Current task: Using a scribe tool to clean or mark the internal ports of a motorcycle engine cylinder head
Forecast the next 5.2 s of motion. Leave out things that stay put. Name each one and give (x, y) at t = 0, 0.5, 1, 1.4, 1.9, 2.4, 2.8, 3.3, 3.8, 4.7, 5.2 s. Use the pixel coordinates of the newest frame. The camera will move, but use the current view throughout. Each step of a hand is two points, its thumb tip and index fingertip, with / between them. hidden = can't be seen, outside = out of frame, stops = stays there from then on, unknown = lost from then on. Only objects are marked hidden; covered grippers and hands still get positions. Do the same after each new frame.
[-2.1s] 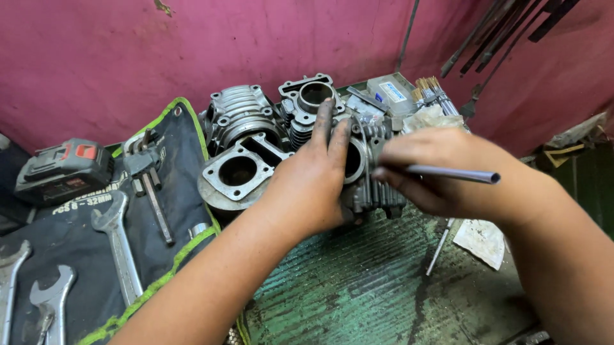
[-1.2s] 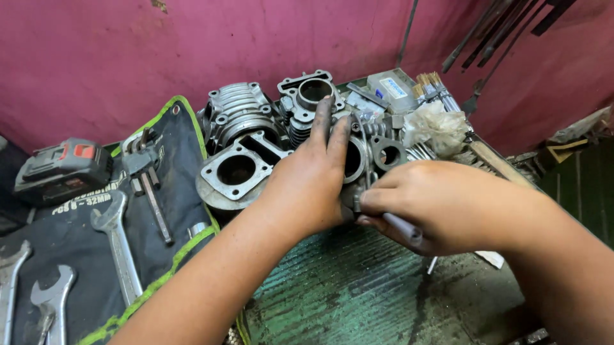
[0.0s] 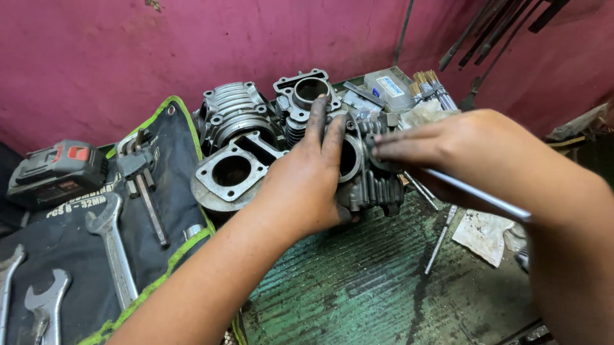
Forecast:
long metal scribe tool: (459, 185) (475, 173) (482, 184) (455, 198) (449, 198) (483, 179) (482, 159) (467, 167) (519, 131) (419, 218) (399, 228)
left hand: (348, 219)/(340, 116) (351, 218)/(342, 116) (343, 227)/(341, 116) (342, 231)/(341, 117) (343, 229)/(341, 113) (339, 218)/(341, 104) (347, 223)/(344, 111) (364, 215)/(336, 115) (383, 183)/(314, 121) (356, 138)/(326, 110) (342, 136)/(337, 106)
right hand: (425, 164)/(376, 155) (403, 155)/(383, 138) (404, 195)/(385, 192) (396, 208)/(371, 203) (399, 207)/(370, 203) (397, 172)/(377, 156) (405, 155)/(388, 139) (393, 168)/(377, 158) (432, 122)/(418, 114) (382, 184)/(358, 167) (360, 188)/(343, 178)

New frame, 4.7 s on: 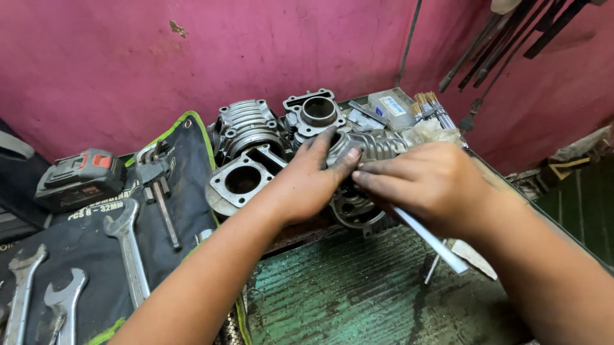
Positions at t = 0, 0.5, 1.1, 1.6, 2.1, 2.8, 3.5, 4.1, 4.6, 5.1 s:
long metal scribe tool: (414, 226) (397, 236) (393, 264) (398, 263) (395, 257) (382, 257) (387, 252) (396, 247) (402, 261) (382, 258)
left hand: (357, 153)/(331, 127) (345, 150)/(340, 124) (335, 213)/(357, 122) (329, 214)/(372, 138) (335, 211)/(381, 139) (332, 215)/(371, 134) (340, 216)/(364, 134) (343, 212)/(363, 129) (336, 216)/(364, 127) (333, 205)/(365, 128)
right hand: (381, 194)/(359, 178) (360, 199)/(345, 189) (360, 230)/(363, 231) (362, 228)/(369, 231) (356, 232)/(341, 205) (356, 212)/(340, 200) (349, 214)/(342, 201) (366, 208)/(345, 194) (360, 224)/(348, 213) (348, 215)/(338, 206)

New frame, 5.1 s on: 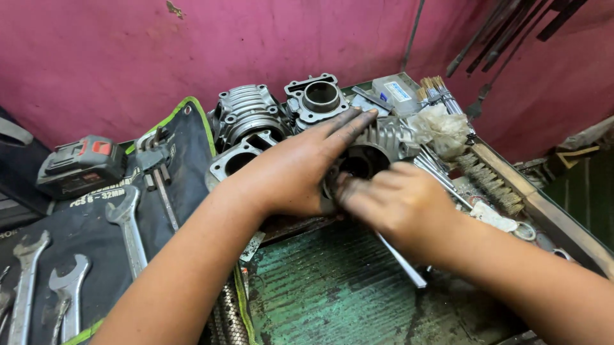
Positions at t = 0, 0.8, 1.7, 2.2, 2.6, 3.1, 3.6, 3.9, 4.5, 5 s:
long metal scribe tool: (387, 244) (385, 236) (382, 253) (394, 270) (386, 238) (381, 239) (390, 256) (394, 257) (420, 246) (411, 236)
left hand: (337, 192)/(372, 111) (346, 211)/(376, 108) (334, 197)/(377, 107) (333, 199)/(372, 108) (351, 209)/(374, 109) (340, 206)/(373, 110) (333, 204)/(366, 109) (333, 201)/(366, 107) (345, 208)/(371, 110) (346, 212)/(376, 111)
right hand: (352, 201)/(342, 192) (381, 185)/(370, 166) (359, 208)/(343, 190) (363, 217)/(344, 203) (355, 203)/(356, 185) (364, 216)/(350, 186) (368, 208)/(344, 191) (364, 218)/(341, 203) (380, 225)/(357, 211) (380, 203)/(352, 182)

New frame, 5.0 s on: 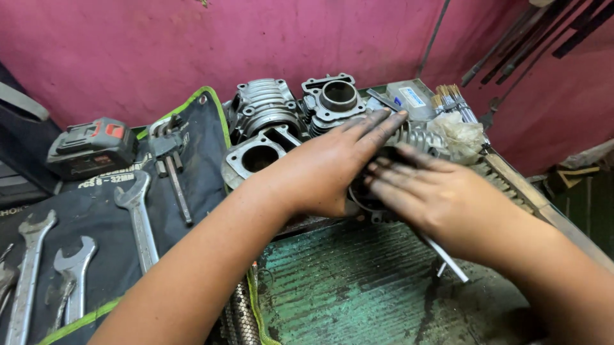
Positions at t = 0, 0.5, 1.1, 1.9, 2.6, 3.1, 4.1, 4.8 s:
long metal scribe tool: (428, 241) (432, 248) (376, 214) (498, 143) (467, 172) (448, 193) (420, 200) (427, 197)
left hand: (361, 214)/(401, 114) (362, 217)/(408, 117) (350, 192)/(378, 117) (368, 225)/(378, 116) (368, 223)/(377, 116) (367, 218)/(376, 114) (365, 220)/(372, 111) (364, 223)/(367, 113)
right hand: (398, 207)/(371, 184) (394, 227)/(370, 206) (389, 205)/(369, 200) (418, 167)/(397, 153) (402, 177)/(383, 168) (402, 208)/(379, 209) (385, 212)/(378, 216) (391, 191)/(361, 177)

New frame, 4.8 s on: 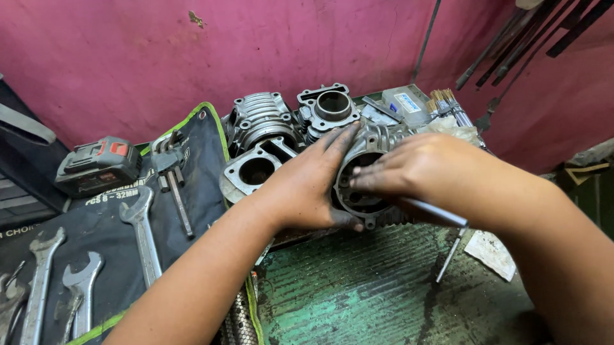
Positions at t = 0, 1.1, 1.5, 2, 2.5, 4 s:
long metal scribe tool: (417, 203) (510, 138) (500, 144) (443, 197) (472, 200) (466, 189)
left hand: (359, 231)/(356, 123) (367, 236)/(372, 129) (378, 231)/(379, 133) (373, 228)/(365, 125) (383, 221)/(369, 120) (369, 226)/(373, 121)
right hand: (382, 198)/(352, 185) (452, 163)/(428, 144) (426, 159)/(407, 143) (401, 197)/(374, 172) (424, 211)/(395, 193) (420, 179)/(395, 160)

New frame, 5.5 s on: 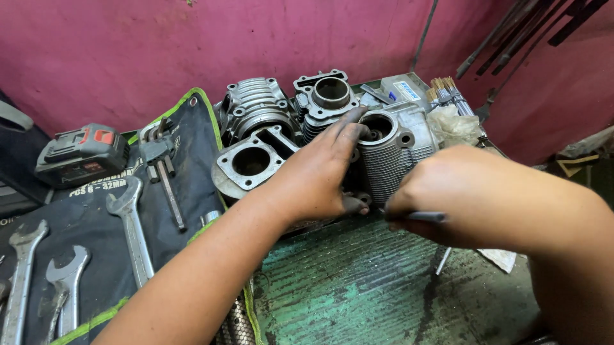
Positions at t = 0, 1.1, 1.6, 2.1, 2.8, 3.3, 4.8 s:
long metal scribe tool: (418, 216) (495, 146) (442, 167) (467, 152) (494, 172) (428, 172) (422, 167)
finned motorcycle cylinder head: (384, 159) (377, 152) stops
left hand: (362, 215)/(365, 127) (343, 196)/(369, 133) (360, 191)/(370, 131) (350, 183)/(366, 126) (361, 195)/(370, 111) (360, 198)/(373, 113) (365, 195)/(377, 115)
right hand: (403, 227)/(417, 228) (430, 173)/(409, 155) (400, 189)/(387, 177) (416, 175)/(400, 169) (445, 185)/(419, 173) (399, 179)/(398, 172) (406, 170)/(414, 171)

